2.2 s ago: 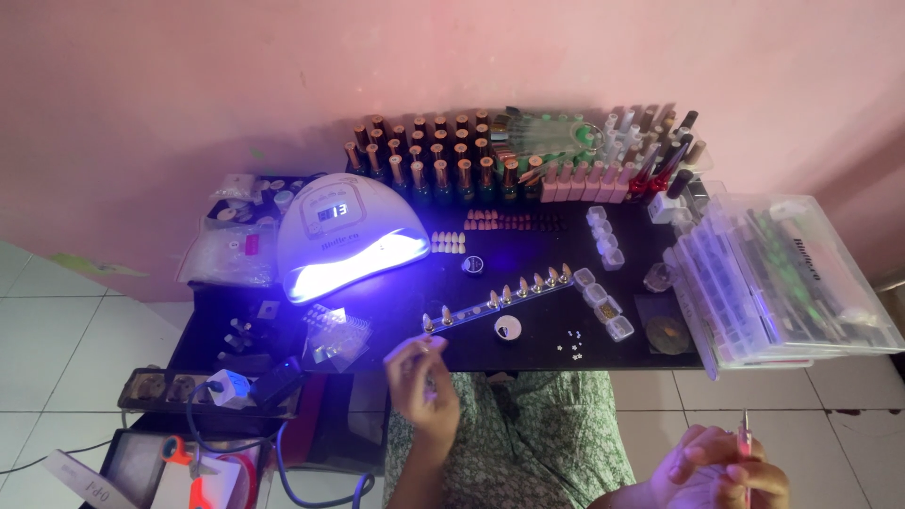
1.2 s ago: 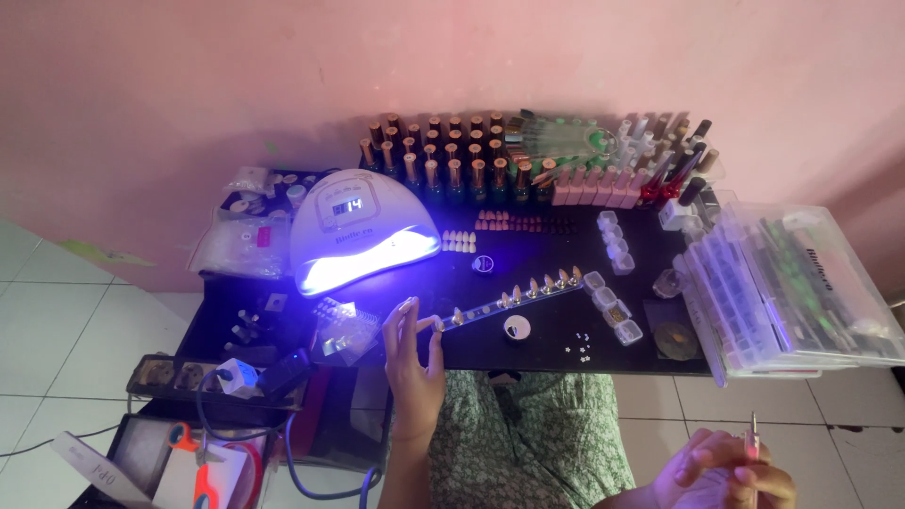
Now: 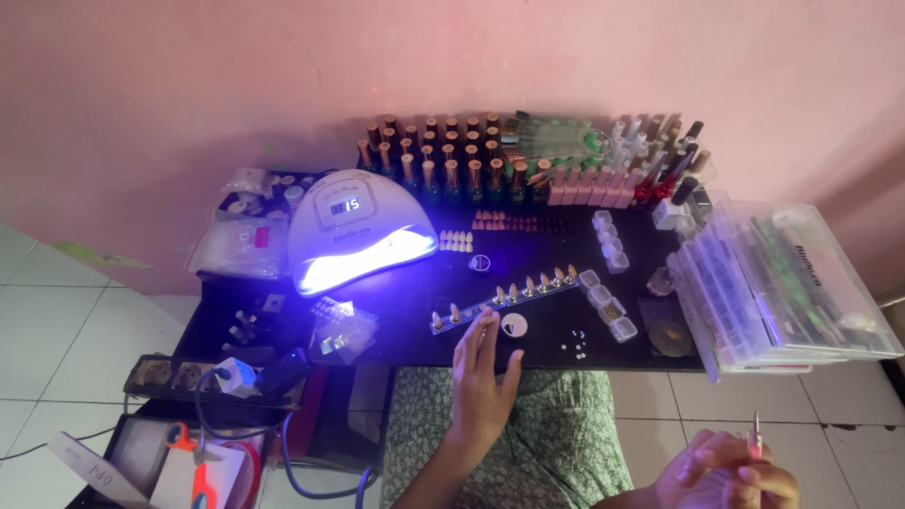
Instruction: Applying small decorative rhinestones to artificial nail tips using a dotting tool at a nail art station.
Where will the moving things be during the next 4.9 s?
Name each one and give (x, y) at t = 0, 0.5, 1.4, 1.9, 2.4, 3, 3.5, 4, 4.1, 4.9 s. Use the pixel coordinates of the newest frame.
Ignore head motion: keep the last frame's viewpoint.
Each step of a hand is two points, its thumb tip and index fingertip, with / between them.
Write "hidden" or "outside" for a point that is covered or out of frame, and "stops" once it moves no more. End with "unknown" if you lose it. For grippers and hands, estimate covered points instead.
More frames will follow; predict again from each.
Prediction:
pink dotting tool: hidden (753, 455) (743, 454) (742, 452) (746, 455) (744, 454) (750, 458) (759, 462) (758, 458) (701, 420)
small white gel jar: (515, 325) (515, 325) (515, 325) (515, 325) (515, 325) (515, 325) (515, 325) (525, 338) stops
nail tip on gold stand: (489, 314) (494, 302) (399, 303) (402, 301) (405, 302) (406, 300) (419, 318) (486, 317) (487, 318) (505, 320)
left hand: (518, 351)/(496, 317) (523, 341)/(499, 306) (437, 335)/(404, 305) (433, 334)/(408, 303) (432, 335)/(410, 305) (436, 334)/(413, 303) (455, 346)/(441, 331) (518, 359)/(491, 321) (521, 359)/(492, 321) (533, 356)/(512, 328)

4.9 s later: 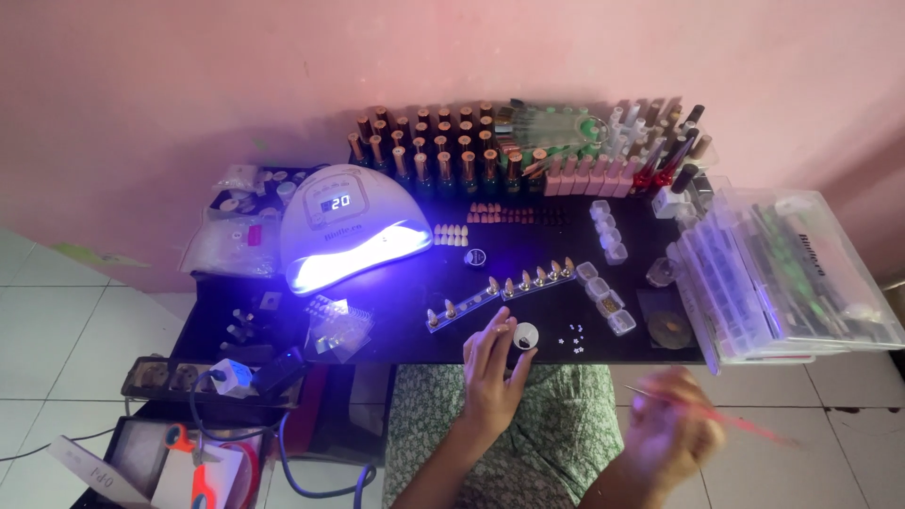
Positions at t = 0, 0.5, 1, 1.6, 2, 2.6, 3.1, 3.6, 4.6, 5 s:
pink dotting tool: (707, 414) (577, 348) (564, 343) (573, 342) (582, 340) (586, 341) (587, 345) stops
right hand: (676, 411)/(662, 411) (549, 339)/(540, 342) (535, 333)/(530, 345) (544, 335)/(534, 343) (553, 334)/(539, 343) (559, 334)/(541, 339) (559, 333)/(551, 327) (562, 337)/(559, 326) (568, 337)/(569, 328) (565, 338)/(575, 328)

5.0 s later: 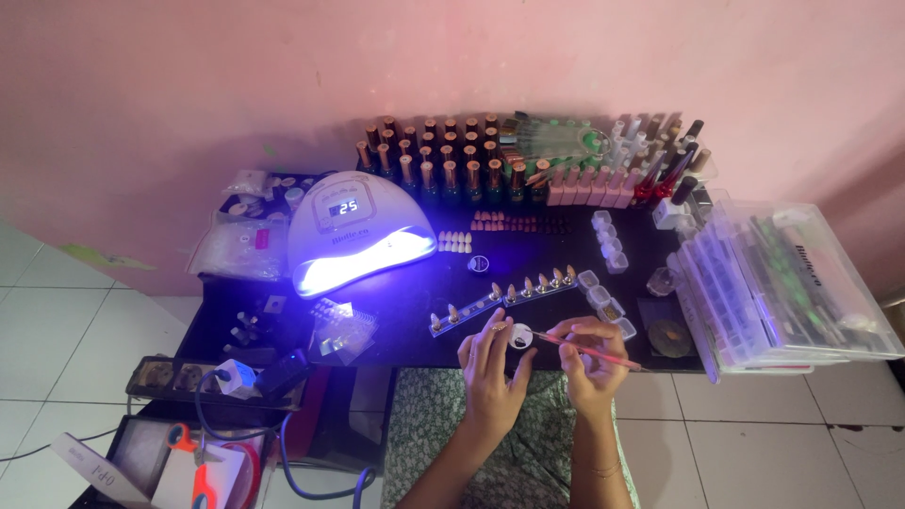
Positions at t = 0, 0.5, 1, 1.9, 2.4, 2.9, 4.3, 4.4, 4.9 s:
pink dotting tool: (591, 352) (588, 350) (589, 350) (593, 347) (600, 343) (599, 343) (633, 353) (633, 354) (632, 340)
nail tip on gold stand: (501, 314) (501, 313) (498, 316) (510, 335) (501, 342) (485, 335) stops
left hand: (534, 348)/(512, 323) (535, 348)/(512, 322) (526, 350)/(507, 323) (507, 354)/(513, 340) (511, 349)/(512, 343) (504, 353)/(498, 335) (442, 336)/(416, 314) (440, 335)/(416, 314) (424, 329)/(405, 307)
right hand: (566, 343)/(575, 333) (562, 342)/(572, 335) (562, 342)/(568, 339) (566, 340)/(574, 340) (573, 338)/(579, 340) (576, 339)/(582, 339) (620, 343)/(611, 335) (618, 342)/(609, 334) (621, 331)/(609, 317)

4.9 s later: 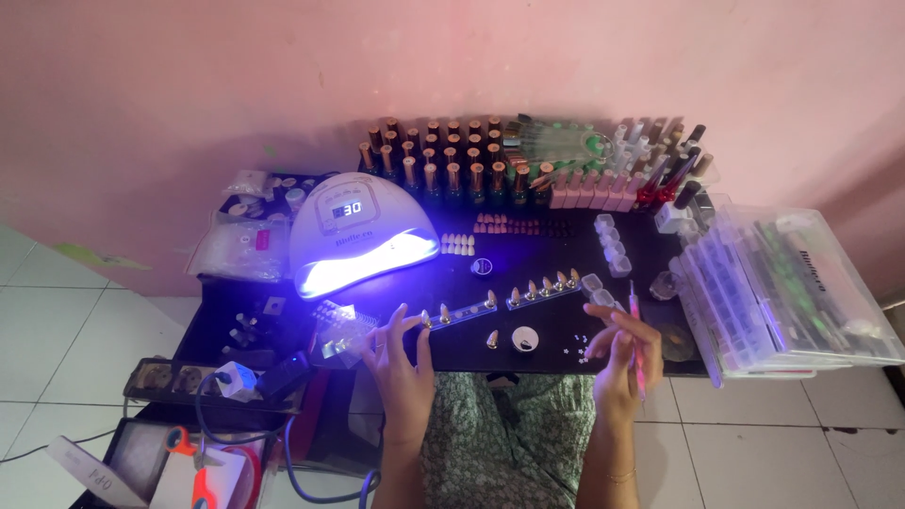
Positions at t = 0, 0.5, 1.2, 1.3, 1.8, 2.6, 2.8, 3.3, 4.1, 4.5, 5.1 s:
pink dotting tool: (638, 344) (603, 340) (628, 351) (633, 353) (637, 354) (565, 320) (558, 314) (556, 308) stops
nail stand holder strip: (461, 315) (468, 333) stops
nail tip on gold stand: hidden hidden hidden hidden hidden (527, 247) (535, 248) (535, 244) (477, 242) (480, 249) (527, 288)
left hand: (427, 331)/(409, 309) (406, 330)/(400, 306) (382, 290)/(399, 253) (382, 288)/(400, 252) (383, 290)/(399, 252) (507, 309)/(530, 259) (512, 309)/(536, 259) (508, 303)/(534, 257) (472, 308)/(487, 250) (472, 311)/(485, 258) (529, 326)/(533, 305)
right hand: (626, 334)/(614, 320) (587, 322)/(578, 311) (612, 331)/(601, 324) (617, 333)/(607, 326) (613, 333)/(610, 325) (560, 323)/(547, 298) (552, 324)/(543, 295) stops

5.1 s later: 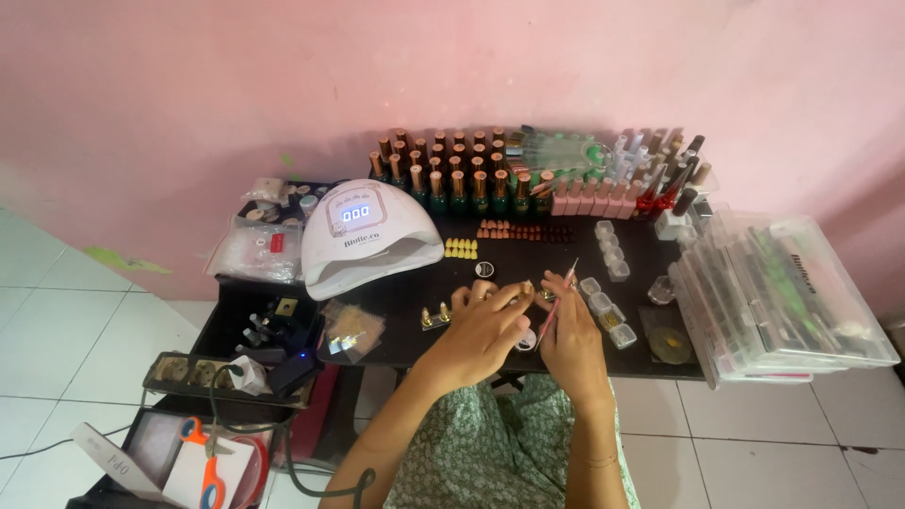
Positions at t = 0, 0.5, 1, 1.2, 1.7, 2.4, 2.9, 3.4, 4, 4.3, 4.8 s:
nail tip on gold stand: (492, 339) (492, 339) (492, 339) (492, 339) (492, 339) (492, 339) (492, 339) (492, 339) (489, 330) (442, 306) (447, 312)
nail tip on gold stand: (444, 312) (444, 312) (444, 312) (444, 312) (444, 311) (447, 318) (468, 343) stops
nail tip on gold stand: (526, 288) (502, 294) (475, 301) stops
left hand: (525, 321)/(532, 304) (530, 322)/(517, 310) (457, 310)/(460, 281) (444, 327)/(446, 282) (445, 327)/(444, 299) (442, 321)/(442, 319) (464, 348)/(462, 346) (477, 355)/(476, 332) (490, 342)/(482, 331) (451, 318)/(438, 309) (463, 333)/(448, 310)

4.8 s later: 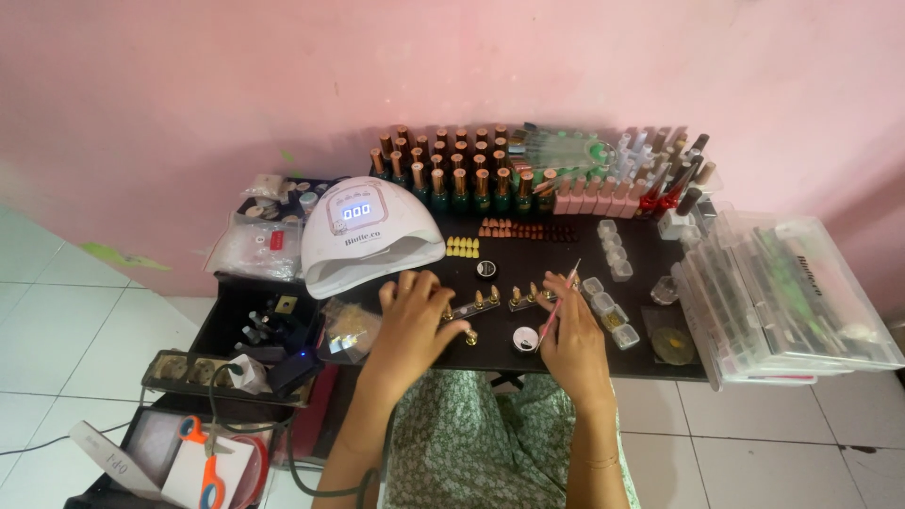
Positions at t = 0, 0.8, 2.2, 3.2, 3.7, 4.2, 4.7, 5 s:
nail tip on gold stand: (471, 336) (471, 334) (474, 333) (474, 334) (476, 329) (463, 302) stops
left hand: (465, 332)/(449, 308) (478, 339)/(460, 326) (477, 336)/(469, 323) (480, 343)/(475, 319) (476, 339)/(467, 326) (468, 309)/(454, 308) (445, 336)/(439, 287) (439, 327)/(430, 317)

